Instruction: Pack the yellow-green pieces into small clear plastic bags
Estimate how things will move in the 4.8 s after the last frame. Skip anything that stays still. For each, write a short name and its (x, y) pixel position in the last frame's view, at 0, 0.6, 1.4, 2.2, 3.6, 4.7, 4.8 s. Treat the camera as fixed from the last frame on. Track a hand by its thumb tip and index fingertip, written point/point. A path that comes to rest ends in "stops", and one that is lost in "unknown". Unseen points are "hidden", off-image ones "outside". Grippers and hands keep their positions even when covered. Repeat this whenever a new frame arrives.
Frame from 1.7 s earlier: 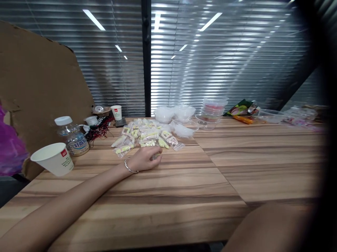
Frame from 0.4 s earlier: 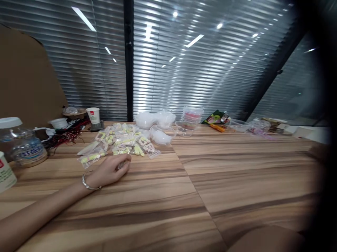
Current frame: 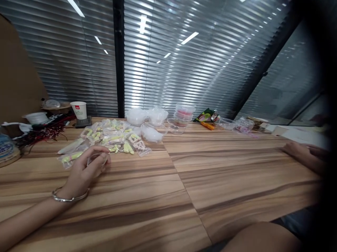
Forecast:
small clear plastic bag with yellow-green piece: (98, 161) (105, 173) (120, 181) (122, 174) (129, 167) (128, 169) (128, 169)
left hand: (109, 157)/(110, 153) (111, 156)/(113, 160) (128, 162)/(135, 163) (126, 166)/(135, 162) (126, 163)/(135, 161) (127, 165)/(133, 163) (127, 165)/(132, 164)

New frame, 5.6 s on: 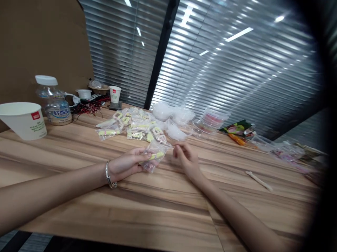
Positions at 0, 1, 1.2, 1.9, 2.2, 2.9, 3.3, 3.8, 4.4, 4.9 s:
thin cream-colored stick piece: (259, 181) hidden hidden (169, 152) (174, 151) (167, 150) (169, 151) (170, 155) (168, 157) (166, 151)

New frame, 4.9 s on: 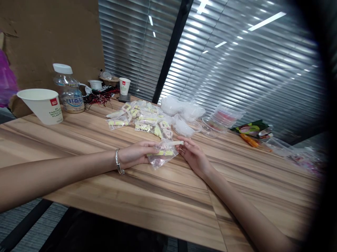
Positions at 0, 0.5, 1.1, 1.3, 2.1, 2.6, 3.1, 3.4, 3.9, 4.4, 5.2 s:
thin cream-colored stick piece: (173, 143) (172, 146) (170, 147) (169, 147) (167, 146) (165, 146) hidden hidden hidden hidden hidden
right hand: (184, 144)/(179, 138) (183, 145)/(184, 143) (181, 148)/(181, 145) (180, 148)/(180, 146) (179, 148)/(177, 144) (176, 152)/(175, 142) (171, 158)/(169, 145) (170, 160)/(169, 149) (170, 160)/(169, 152) (172, 156)/(176, 150) (172, 154)/(169, 142)

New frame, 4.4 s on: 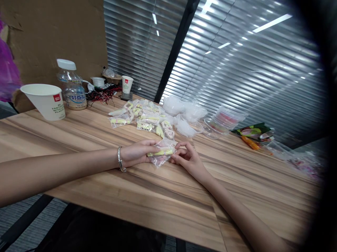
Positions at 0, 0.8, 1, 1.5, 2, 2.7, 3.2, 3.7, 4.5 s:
small clear plastic bag with yellow-green piece: (162, 153) (162, 152) (162, 152) (162, 152) (162, 152) (161, 153) (161, 155) (162, 155) (162, 161)
left hand: (165, 150)/(169, 147) (164, 149)/(167, 146) (164, 149)/(167, 147) (165, 150)/(167, 147) (164, 150)/(168, 146) (164, 151)/(168, 148) (166, 153)/(169, 150) (165, 152)/(169, 150) (167, 157)/(171, 156)
right hand: (174, 156)/(177, 150) (174, 154)/(171, 142) (174, 154)/(171, 140) (174, 155)/(172, 138) (176, 155)/(171, 139) (175, 157)/(170, 149) (174, 159)/(171, 155) (173, 159)/(171, 152) (172, 163)/(171, 160)

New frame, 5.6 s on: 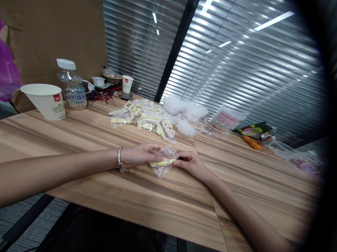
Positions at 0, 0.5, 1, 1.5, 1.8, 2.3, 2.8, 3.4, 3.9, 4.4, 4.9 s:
small clear plastic bag with yellow-green piece: (163, 162) (163, 157) (163, 158) (163, 156) (164, 155) (170, 149) (172, 145) (170, 152) (169, 152) (168, 152) (166, 153)
left hand: (168, 159)/(171, 157) (166, 154)/(172, 151) (167, 154)/(171, 152) (166, 152)/(170, 149) (166, 152)/(170, 149) (165, 149)/(169, 149) (165, 146)/(167, 149) (165, 160)/(169, 147) (165, 156)/(169, 148) stops
right hand: (172, 163)/(170, 162) (173, 158)/(167, 153) (175, 156)/(174, 158) (176, 154)/(174, 153) (176, 154)/(177, 154) (180, 151)/(179, 149) (187, 146)/(182, 147) (178, 152)/(180, 150) (184, 146)/(177, 148) (177, 152)/(178, 151) (175, 154)/(174, 142)

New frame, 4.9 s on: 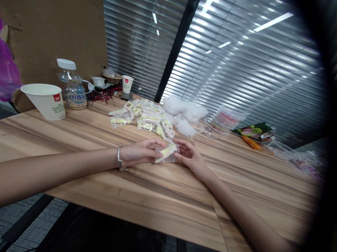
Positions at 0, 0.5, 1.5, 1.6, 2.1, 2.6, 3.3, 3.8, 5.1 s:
right hand: (175, 154)/(174, 142) (175, 157)/(178, 149) (174, 159)/(186, 161) (175, 159)/(186, 162) (176, 158)/(185, 162) (184, 156)/(184, 163) (180, 151)/(175, 145) (178, 149)/(171, 142) (175, 157)/(173, 138)

